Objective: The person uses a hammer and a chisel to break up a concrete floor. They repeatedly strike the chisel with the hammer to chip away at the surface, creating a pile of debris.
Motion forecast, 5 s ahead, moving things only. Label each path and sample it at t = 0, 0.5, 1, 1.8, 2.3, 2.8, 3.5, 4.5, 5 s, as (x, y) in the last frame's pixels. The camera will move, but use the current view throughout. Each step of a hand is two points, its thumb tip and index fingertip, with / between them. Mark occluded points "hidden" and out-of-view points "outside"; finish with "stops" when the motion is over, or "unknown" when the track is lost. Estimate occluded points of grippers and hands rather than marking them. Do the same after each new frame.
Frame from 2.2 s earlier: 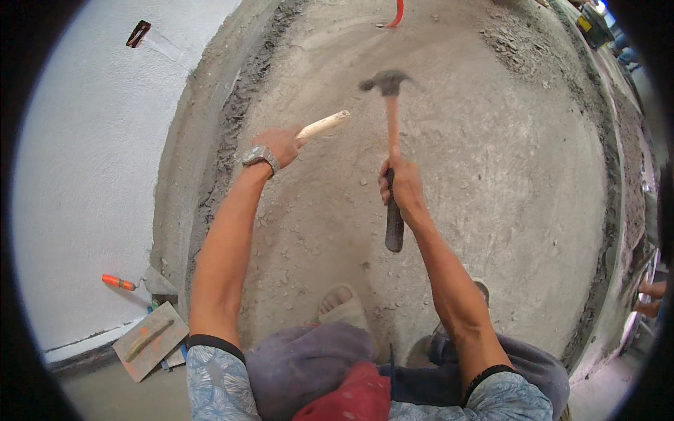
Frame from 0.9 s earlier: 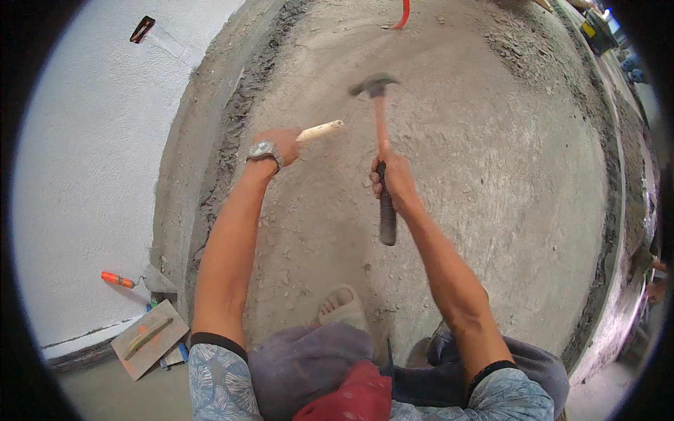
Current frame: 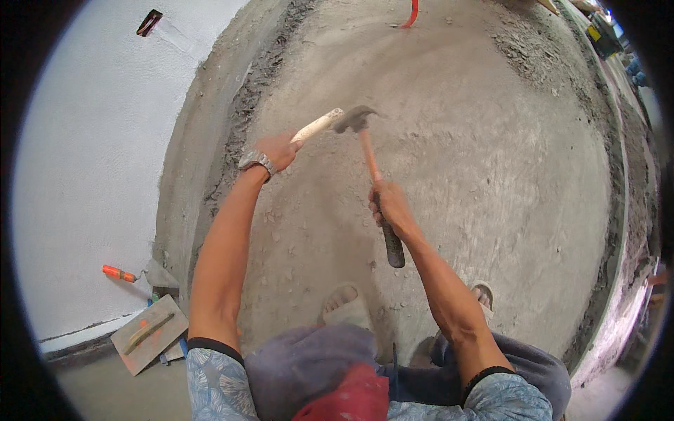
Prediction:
claw hammer with black grip: (376, 179) (391, 165) (396, 171) (408, 170) (410, 146) (401, 147) (377, 177) (369, 176) (451, 153)
chisel with pale handle: (311, 129) (322, 133) (328, 138) (323, 140) (315, 141) (317, 139) (315, 141) (307, 147) (272, 150)
left hand: (299, 146)/(295, 137) (309, 146)/(307, 135) (313, 149)/(312, 137) (306, 151)/(308, 140) (302, 153)/(298, 145) (307, 150)/(302, 142) (301, 152)/(295, 146) (295, 157)/(291, 152) (260, 160)/(257, 153)
right hand: (376, 176)/(374, 200) (392, 159)/(385, 182) (393, 166)/(387, 188) (397, 173)/(386, 196) (407, 145)/(397, 170) (399, 143)/(392, 168) (377, 165)/(372, 186) (363, 173)/(369, 194) (457, 153)/(457, 152)

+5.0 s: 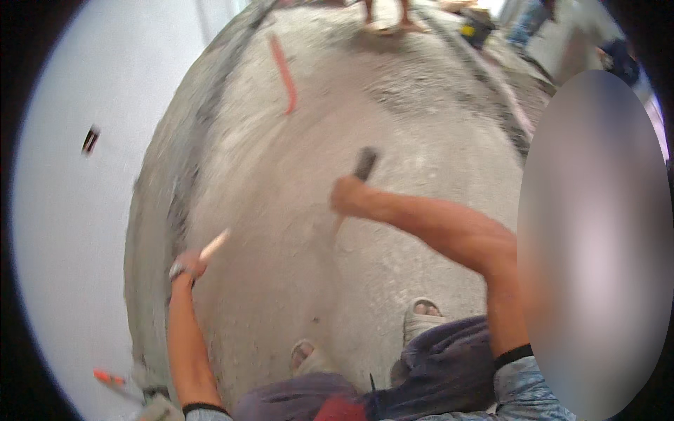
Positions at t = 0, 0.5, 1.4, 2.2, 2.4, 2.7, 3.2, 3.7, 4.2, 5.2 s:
claw hammer with black grip: (344, 208) (375, 203) (374, 201) stops
chisel with pale handle: (210, 249) (216, 234) (223, 234) stops
left hand: (202, 260)/(199, 255) (210, 248)/(206, 246) stops
right hand: (349, 206)/(349, 205) (373, 203)/(371, 200) (371, 201)/(368, 194) (370, 201)/(367, 195) stops

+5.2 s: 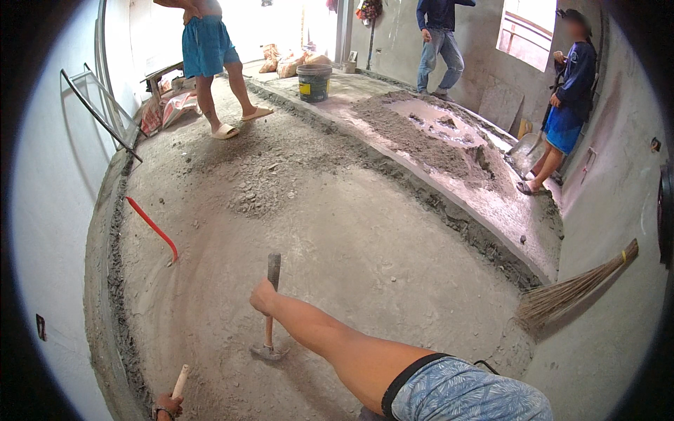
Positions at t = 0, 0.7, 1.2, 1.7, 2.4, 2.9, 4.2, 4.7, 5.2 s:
claw hammer with black grip: (271, 305) (270, 306) (270, 305) (270, 305) (271, 306) (271, 306) (280, 305) (282, 303) (295, 313)
chisel with pale handle: (179, 386) (179, 385) (179, 384) (174, 378) (171, 377) (174, 380) hidden hidden (173, 370)
right hand: (266, 310)/(263, 306) (267, 310)/(263, 306) (267, 312)/(262, 305) (267, 312)/(262, 306) (266, 309)/(262, 305) (268, 310)/(264, 305) (289, 302)/(283, 297) (293, 300)/(286, 292) (300, 316)/(304, 310)

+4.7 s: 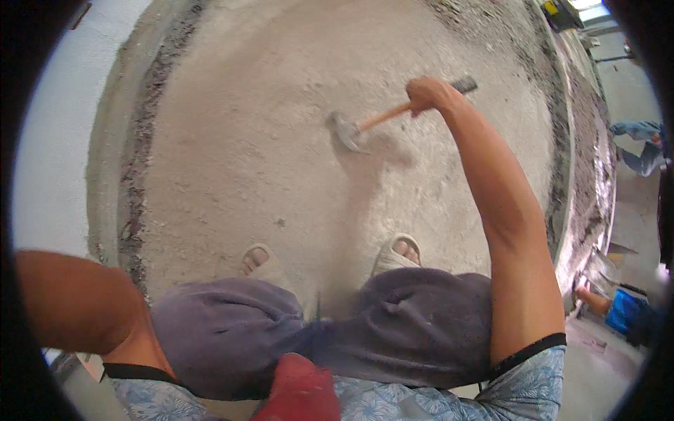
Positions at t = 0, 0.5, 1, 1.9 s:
claw hammer with black grip: (402, 108) (409, 129) (329, 148) (313, 153)
chisel with pale handle: hidden (215, 77) (246, 105) (249, 101)
right hand: (417, 117)/(416, 105) (412, 137)/(419, 136) (332, 138)/(325, 165) (321, 143)/(305, 171)

